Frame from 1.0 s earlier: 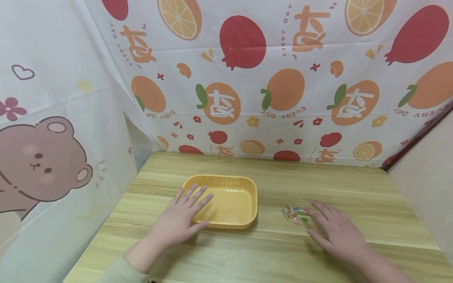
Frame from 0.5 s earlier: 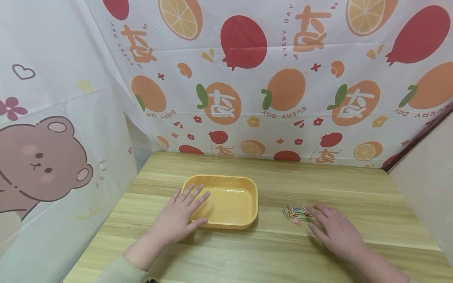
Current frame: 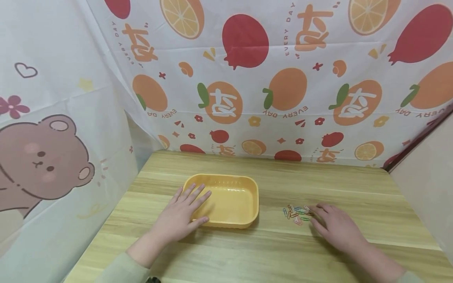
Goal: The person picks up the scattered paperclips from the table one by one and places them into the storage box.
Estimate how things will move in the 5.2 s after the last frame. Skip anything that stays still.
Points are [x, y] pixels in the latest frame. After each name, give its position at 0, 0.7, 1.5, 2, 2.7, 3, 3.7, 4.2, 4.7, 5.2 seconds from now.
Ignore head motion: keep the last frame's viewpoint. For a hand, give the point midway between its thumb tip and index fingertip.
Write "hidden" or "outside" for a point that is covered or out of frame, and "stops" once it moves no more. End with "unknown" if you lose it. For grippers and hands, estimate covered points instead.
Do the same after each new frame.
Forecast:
white paperclip: [307, 209] [307, 209] [307, 209] [307, 209] [307, 208] [307, 208] [308, 207] [308, 206] [307, 203] [301, 200]
right hand: [298, 215] [299, 212] [298, 213] [298, 212] [299, 212] [299, 212] [300, 211] [299, 209] [298, 207] [292, 203]

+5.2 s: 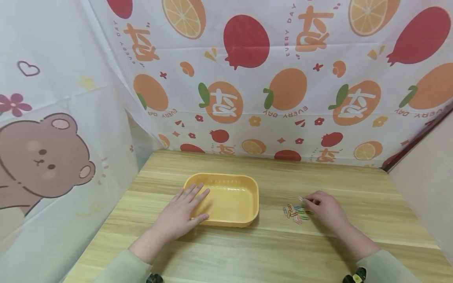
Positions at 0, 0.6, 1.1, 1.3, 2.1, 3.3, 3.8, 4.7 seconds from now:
white paperclip: [301, 199] [286, 192] [268, 185] [258, 181] [233, 185] [223, 206] stops
right hand: [292, 202] [275, 194] [256, 187] [246, 184] [221, 187] [214, 208] [211, 207] [212, 193]

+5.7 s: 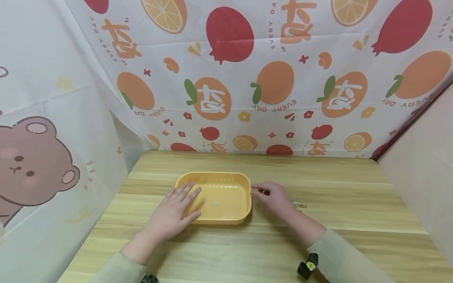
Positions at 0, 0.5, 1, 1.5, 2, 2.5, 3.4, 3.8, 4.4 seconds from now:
right hand: [239, 191] [269, 199] [284, 202] [286, 209] [286, 212] [286, 213] [286, 212] [287, 210] [288, 203]

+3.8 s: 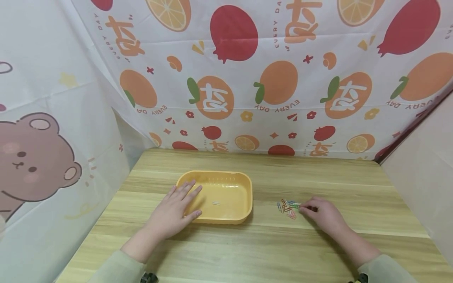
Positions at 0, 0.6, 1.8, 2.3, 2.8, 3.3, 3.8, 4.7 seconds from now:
green paperclip: [299, 208] [299, 204] [267, 189] [244, 185] [225, 185] [218, 189] [218, 197] [219, 200]
right hand: [289, 211] [290, 204] [257, 190] [232, 187] [215, 186] [207, 192] [207, 200] [208, 201]

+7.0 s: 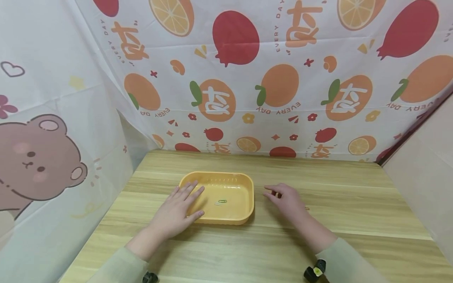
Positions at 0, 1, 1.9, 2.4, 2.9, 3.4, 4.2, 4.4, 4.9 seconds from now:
orange-brown paperclip: [307, 208] hidden [303, 208] [303, 207] [303, 208] [302, 207] [300, 205] [298, 202] [283, 194]
right hand: [252, 192] [289, 206] [294, 209] [294, 210] [295, 211] [295, 211] [291, 208] [288, 204] [273, 197]

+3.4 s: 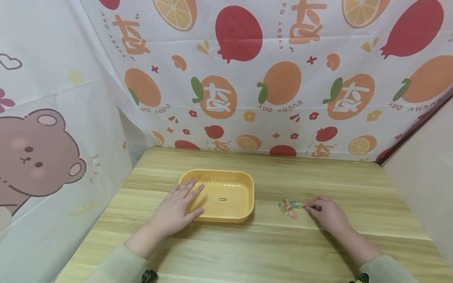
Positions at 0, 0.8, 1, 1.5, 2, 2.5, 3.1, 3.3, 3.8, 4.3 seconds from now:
orange-brown paperclip: [302, 206] [301, 203] [298, 201] [284, 193] [257, 185] [232, 184] [220, 189] [219, 192] [223, 195] [223, 196]
right hand: [295, 210] [292, 207] [289, 203] [273, 196] [246, 187] [220, 186] [209, 193] [208, 194] [210, 197] [212, 198]

